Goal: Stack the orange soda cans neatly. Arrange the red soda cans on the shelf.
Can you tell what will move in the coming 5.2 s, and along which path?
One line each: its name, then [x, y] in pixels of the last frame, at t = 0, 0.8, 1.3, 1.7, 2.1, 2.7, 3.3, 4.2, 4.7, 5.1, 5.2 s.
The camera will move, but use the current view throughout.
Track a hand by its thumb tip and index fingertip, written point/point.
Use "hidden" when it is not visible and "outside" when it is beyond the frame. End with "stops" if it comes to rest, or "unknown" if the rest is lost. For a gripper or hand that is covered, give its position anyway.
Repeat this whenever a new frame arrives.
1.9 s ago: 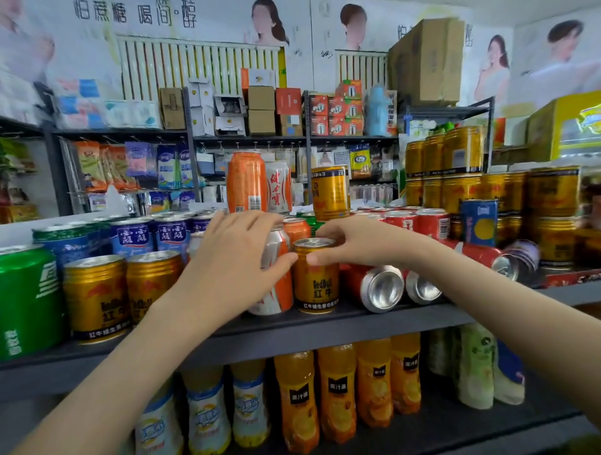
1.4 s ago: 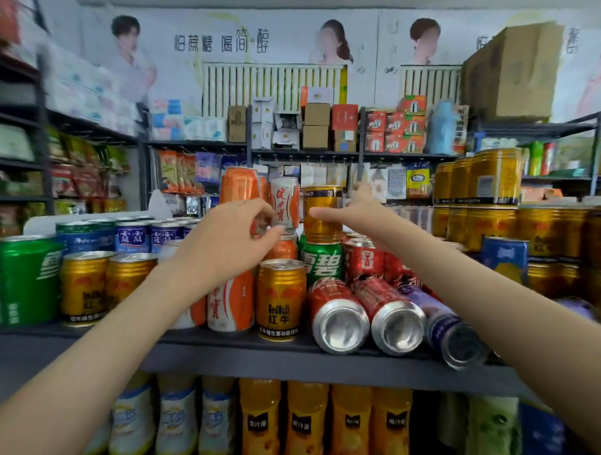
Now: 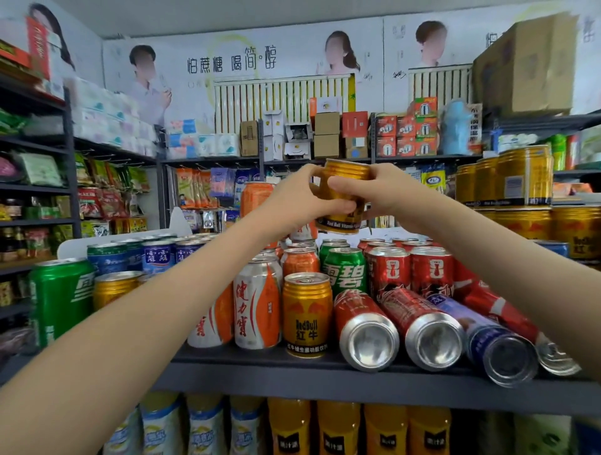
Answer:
gold Red Bull can: [343, 195] [344, 222] stops
red Coca-Cola can: [363, 328] [363, 328] [363, 328] [363, 328] [363, 328] [356, 328] [381, 363] [363, 302] [354, 304] [360, 299] [360, 299]
red Coca-Cola can: [421, 326] [421, 326] [421, 326] [421, 326] [421, 326] [421, 326] [421, 326] [421, 326] [421, 326] [407, 320] [409, 325]
left hand: [355, 205]/[336, 173] [349, 239]/[354, 221] [358, 253]/[332, 204] [338, 235]/[315, 181] [336, 247]/[330, 213] [323, 369]/[327, 362] [378, 337]/[400, 361] [330, 297]/[310, 247] [336, 311]/[316, 280] [352, 322]/[326, 279] [365, 325]/[339, 283]
right hand: [327, 182]/[332, 185] [326, 216]/[331, 213] [322, 231]/[336, 218] [338, 226]/[377, 186] [335, 267]/[352, 204] [362, 378]/[371, 315] [378, 412]/[393, 351] [351, 284]/[355, 253] [342, 291]/[353, 253] [374, 348]/[405, 271] [380, 359]/[401, 273]

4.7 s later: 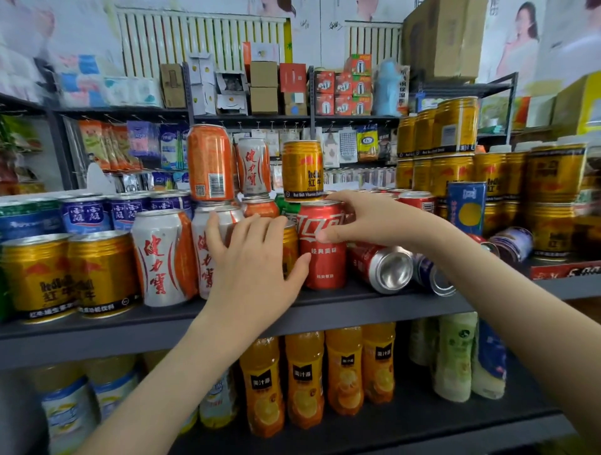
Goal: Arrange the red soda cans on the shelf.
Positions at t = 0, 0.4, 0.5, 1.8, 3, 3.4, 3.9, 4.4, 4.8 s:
red Coca-Cola can: [380, 265] [374, 252] [379, 257] [507, 222] [434, 238] [482, 229] stops
blue-purple almond drink can: [432, 275] [432, 275] [432, 275] [432, 275] [432, 275] [418, 264] [455, 272] [496, 257] [474, 213]
left hand: [309, 251]/[283, 226] [324, 260]/[294, 224] [336, 261]/[308, 226] [437, 223]/[391, 211] [382, 238]/[364, 185] [420, 262]/[403, 238] [458, 257]/[461, 274] [497, 259]/[477, 250] [501, 233]/[439, 159]
right hand: [312, 232]/[317, 199] [344, 281]/[366, 211] [348, 290]/[363, 213] [425, 276]/[421, 211] [387, 234]/[379, 199] [440, 302]/[431, 256] [466, 302]/[471, 258] [530, 249]/[498, 226] [460, 199]/[451, 174]

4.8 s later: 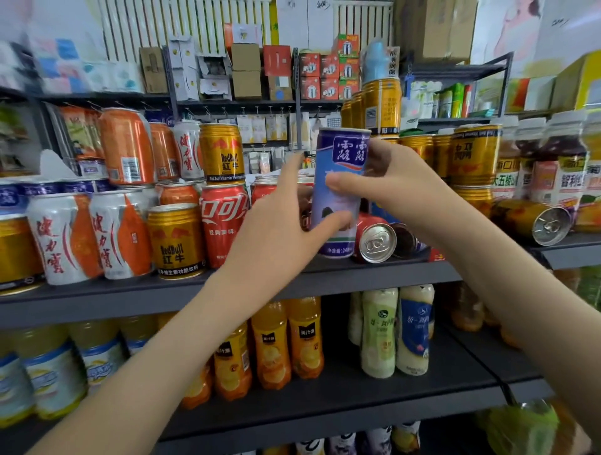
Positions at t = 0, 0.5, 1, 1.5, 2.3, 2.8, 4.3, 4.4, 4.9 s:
blue-purple almond drink can: [338, 192] [317, 214] stops
red Coca-Cola can: [372, 236] [372, 236] [353, 228] [369, 221] [357, 214] [376, 215] stops
blue-purple almond drink can: [408, 239] [408, 239] [408, 239] [408, 239] [408, 239] [408, 239] [526, 182] [532, 172] [481, 190]
left hand: [356, 212]/[306, 139] [307, 217]/[279, 174] [306, 227]/[281, 177] [313, 247]/[294, 198] [304, 239]/[283, 192] [315, 236]/[292, 200] [470, 219]/[434, 204] [473, 218]/[440, 202] [414, 200]/[394, 173]
right hand: [324, 179]/[329, 154] [301, 200]/[311, 181] [333, 248]/[361, 185] [357, 238]/[377, 193] [345, 183]/[372, 169] [359, 191]/[375, 161] [461, 177]/[441, 182] [468, 168]/[448, 169] [434, 194]/[447, 176]

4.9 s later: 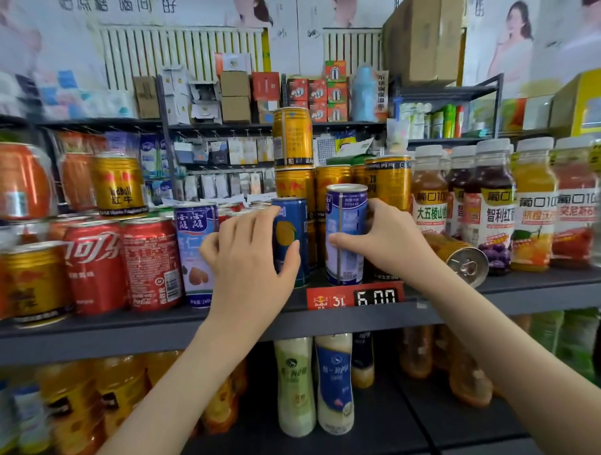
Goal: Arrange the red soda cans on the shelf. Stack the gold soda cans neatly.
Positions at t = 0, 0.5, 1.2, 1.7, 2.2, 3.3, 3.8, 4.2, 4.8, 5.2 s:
blue-purple almond drink can: [346, 235] [332, 241] [342, 240] stops
gold Red Bull can: [457, 260] [457, 260] [446, 256] [453, 252] [455, 244] stops
blue can with yellow fruit picture: [290, 241] [290, 241] [290, 241] [290, 241] [290, 241] [297, 242] [303, 227] [282, 177] [256, 178] [280, 169]
left hand: [293, 241]/[276, 211] [309, 254]/[296, 227] [387, 283]/[373, 256] [384, 267]/[375, 245] [273, 219]/[262, 193] [317, 205]/[280, 183] [320, 192]/[296, 164] [291, 140]/[257, 118] [227, 154]/[206, 156] [265, 200]/[230, 167]
right hand: [329, 232]/[348, 212] [323, 241]/[340, 216] [438, 267]/[467, 231] [439, 233]/[466, 203] [398, 210]/[413, 168] [330, 237]/[350, 200] [329, 234]/[348, 194] [330, 219]/[360, 180] [321, 165]/[318, 168] [316, 140]/[314, 152]

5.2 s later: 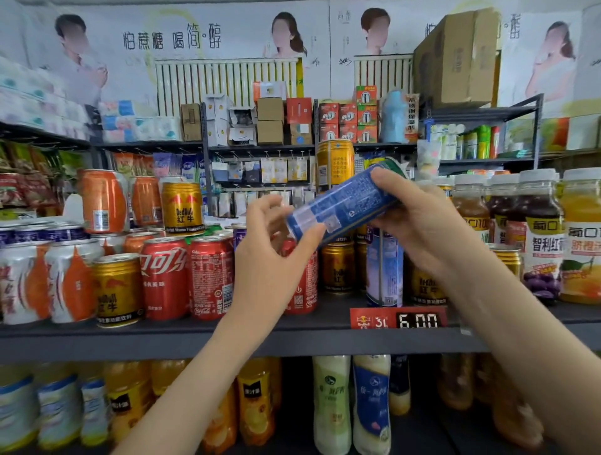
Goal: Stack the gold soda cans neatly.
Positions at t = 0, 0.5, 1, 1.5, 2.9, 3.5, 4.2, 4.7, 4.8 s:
blue can with yellow fruit picture: [347, 204] [345, 259] [341, 266] [345, 272] stops
gold Red Bull can: [429, 211] [429, 211] [429, 211] [429, 211] [425, 191] [444, 209] [428, 217] [436, 216] [436, 216]
left hand: [322, 226]/[291, 196] [314, 257]/[303, 225] [308, 258]/[299, 240] [348, 237]/[329, 223] [449, 207]/[412, 162] [387, 220]/[366, 185] [387, 238]/[372, 202] [319, 233]/[305, 207] [288, 235]/[274, 210]
right hand: [369, 174]/[365, 184] [317, 234]/[334, 229] [317, 231]/[343, 230] [414, 182]/[452, 140] [444, 202]/[441, 157] [425, 210]/[445, 193] [408, 226]/[439, 196] [370, 221]/[388, 163] [342, 229]/[351, 173]

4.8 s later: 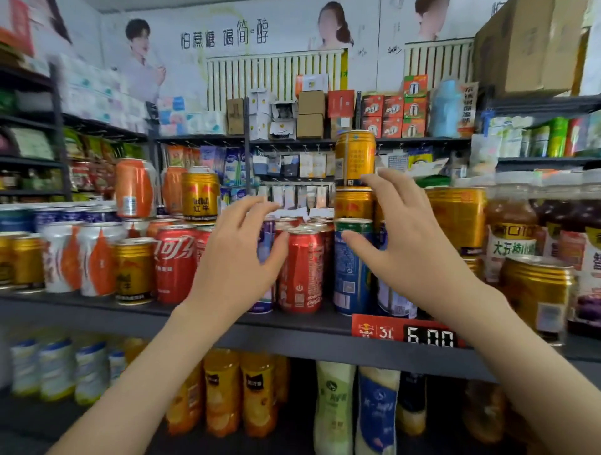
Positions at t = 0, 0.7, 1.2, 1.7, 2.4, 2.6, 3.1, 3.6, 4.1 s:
red Coca-Cola can: hidden hidden [263, 236] [263, 236] [269, 241] [269, 238] [266, 222] [268, 136] [222, 127]
left hand: [286, 230]/[275, 203] [202, 250]/[211, 231] [214, 230]/[208, 224] [207, 213]/[234, 201] [218, 245]/[237, 217] [206, 239]/[232, 215] [180, 223]/[222, 198] [224, 185]/[231, 171] [241, 125]/[233, 105]
right hand: [341, 228]/[356, 167] [225, 227]/[257, 208] [234, 226]/[249, 220] [230, 179]/[252, 197] [274, 226]/[274, 219] [269, 233]/[273, 223] [258, 214]/[283, 211] [272, 118]/[292, 124] [231, 131]/[266, 107]

